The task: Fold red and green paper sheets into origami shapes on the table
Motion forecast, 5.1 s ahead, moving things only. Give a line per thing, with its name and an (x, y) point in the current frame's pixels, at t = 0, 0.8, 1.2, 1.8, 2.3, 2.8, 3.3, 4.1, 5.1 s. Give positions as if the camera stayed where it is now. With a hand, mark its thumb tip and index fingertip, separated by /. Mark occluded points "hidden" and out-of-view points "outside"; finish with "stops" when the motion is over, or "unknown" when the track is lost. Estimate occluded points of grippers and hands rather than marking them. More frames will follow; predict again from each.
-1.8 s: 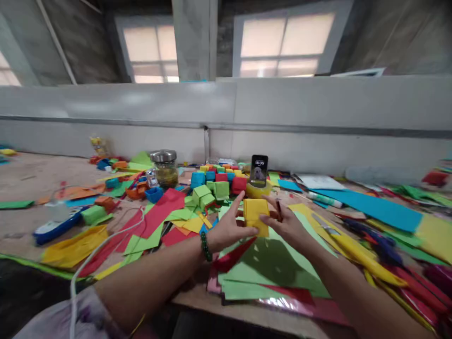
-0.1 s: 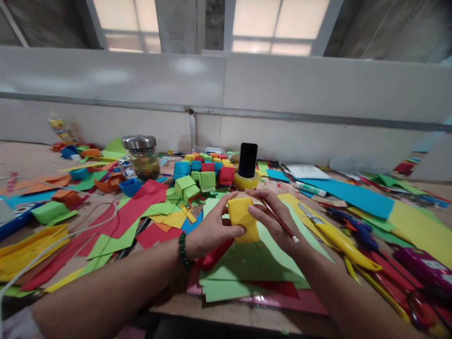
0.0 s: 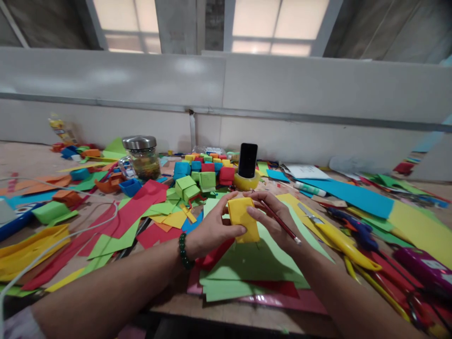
dark red pencil: (281, 221) (280, 221) (279, 220) (277, 216) (279, 214) (281, 217) (282, 244) (273, 243) (270, 240)
left hand: (249, 230)/(239, 194) (249, 225)/(235, 191) (248, 226)/(237, 194) (245, 221)/(230, 187) (246, 223)/(228, 184) (245, 223)/(228, 184) (243, 224)/(231, 188) (248, 227)/(234, 190) (248, 224)/(234, 190)
right hand: (250, 208)/(250, 200) (248, 206)/(254, 200) (250, 206)/(253, 198) (247, 209)/(250, 200) (251, 206)/(252, 200) (249, 206)/(253, 198) (257, 221)/(255, 219) (251, 224)/(246, 225) (250, 221)/(246, 222)

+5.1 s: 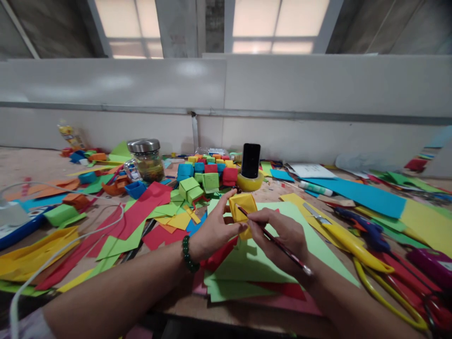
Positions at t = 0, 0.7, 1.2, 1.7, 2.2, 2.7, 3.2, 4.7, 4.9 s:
dark red pencil: (275, 241) (275, 240) (277, 237) (276, 237) (278, 236) (281, 236) (284, 233) stops
right hand: (254, 222)/(251, 223) (253, 221)/(250, 222) (257, 218)/(253, 217) (255, 218)/(252, 218) (257, 217)/(253, 217) (260, 217)/(256, 217) (262, 214)/(259, 215) stops

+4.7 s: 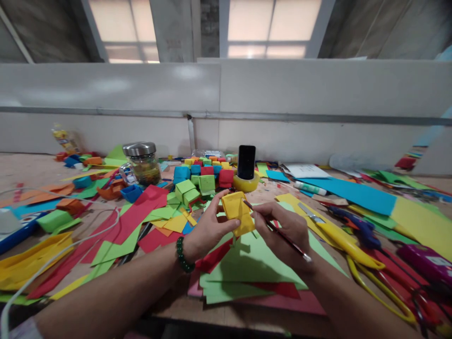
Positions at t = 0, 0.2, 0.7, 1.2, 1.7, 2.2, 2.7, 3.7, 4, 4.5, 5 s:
dark red pencil: (277, 231) (276, 232) (277, 232) (270, 239) stops
right hand: (257, 213)/(254, 214) (255, 214)/(251, 214) (256, 216)/(252, 215) (248, 220)/(245, 220) (251, 218)/(247, 219) (250, 219)/(245, 219) (251, 222)/(248, 222) (248, 221)/(244, 223) stops

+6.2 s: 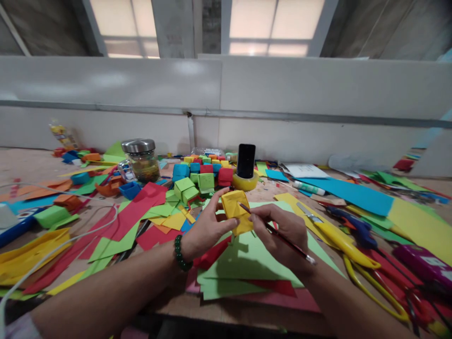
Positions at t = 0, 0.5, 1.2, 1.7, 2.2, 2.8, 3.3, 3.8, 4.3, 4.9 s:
dark red pencil: (277, 233) (276, 233) (291, 231) (292, 239) (279, 243) (283, 238) (288, 234) (279, 240) (281, 239) (289, 233)
right hand: (254, 217)/(250, 216) (254, 217)/(250, 216) (268, 214)/(273, 207) (263, 218)/(259, 223) (253, 226)/(257, 234) (255, 221)/(259, 231) (261, 215)/(267, 226) (254, 221)/(257, 232) (254, 221)/(258, 231) (259, 216)/(266, 226)

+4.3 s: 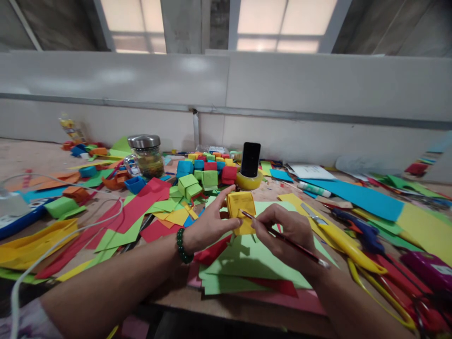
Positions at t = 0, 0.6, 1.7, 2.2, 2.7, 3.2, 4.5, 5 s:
dark red pencil: (285, 239) (293, 233) (289, 243) (286, 241) (286, 240) (286, 238) (304, 236) (293, 243)
right hand: (257, 220)/(261, 230) (263, 215)/(270, 225) (260, 222)/(265, 234) (257, 221)/(263, 232) (258, 221)/(264, 231) (258, 220)/(265, 230) (272, 211)/(280, 220) (259, 218)/(269, 233)

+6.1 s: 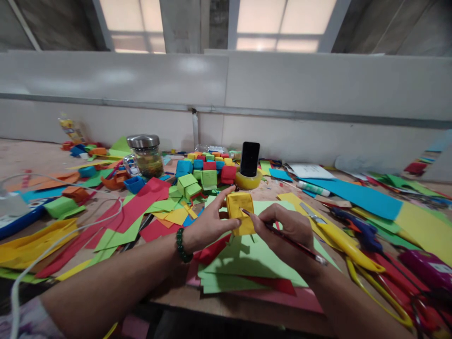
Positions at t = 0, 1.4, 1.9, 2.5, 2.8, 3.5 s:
dark red pencil: (285, 236) (285, 235) (285, 234) (286, 236) (306, 231) (260, 243)
left hand: (245, 222)/(236, 187) (246, 222)/(236, 187) (245, 222)/(235, 186) (244, 222)/(236, 186) (242, 220)/(232, 182) (239, 218)/(231, 178)
right hand: (254, 215)/(263, 229) (255, 214)/(263, 228) (255, 215)/(263, 227) (257, 213)/(265, 228) (276, 205)/(278, 206) (250, 205)/(252, 189)

